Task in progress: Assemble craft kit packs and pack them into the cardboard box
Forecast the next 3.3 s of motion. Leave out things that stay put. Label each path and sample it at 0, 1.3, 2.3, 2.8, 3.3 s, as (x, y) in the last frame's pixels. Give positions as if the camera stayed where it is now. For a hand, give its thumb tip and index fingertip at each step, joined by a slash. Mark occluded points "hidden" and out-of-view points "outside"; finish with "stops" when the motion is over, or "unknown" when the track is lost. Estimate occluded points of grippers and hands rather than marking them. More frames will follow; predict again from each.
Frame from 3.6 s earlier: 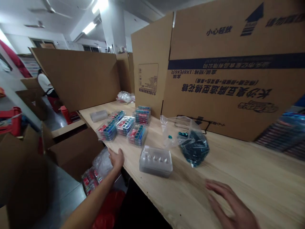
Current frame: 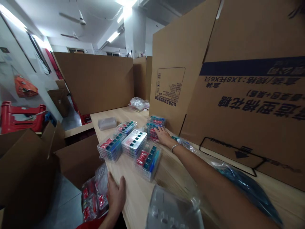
right hand: (157, 141)/(154, 129) (157, 136)/(153, 128) (170, 141)/(167, 138) (167, 139)/(164, 138) (164, 139)/(161, 140)

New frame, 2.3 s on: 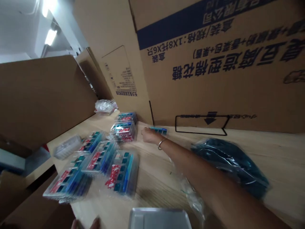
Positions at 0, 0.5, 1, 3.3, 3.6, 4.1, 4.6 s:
right hand: (145, 137)/(142, 136) (141, 136)/(140, 136) (138, 139)/(137, 140) (140, 143)/(141, 144) (125, 170)/(124, 165) (158, 205)/(153, 188) outside

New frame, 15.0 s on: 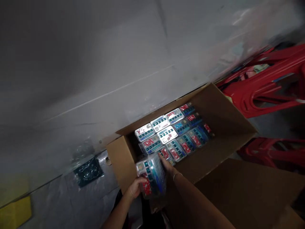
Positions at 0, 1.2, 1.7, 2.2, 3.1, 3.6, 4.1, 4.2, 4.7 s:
stack of clear craft kit packs: (151, 176) (150, 170) (149, 168) (147, 162) (150, 163) (151, 162) (149, 166) (149, 166) (152, 165)
left hand: (146, 181)/(147, 179) (147, 166)/(144, 164) (149, 175)/(148, 161) (152, 174)/(150, 163) (153, 170)/(145, 166) (155, 170)/(150, 167) (148, 174)/(142, 162) (148, 172)/(145, 161) (152, 175)/(155, 164)

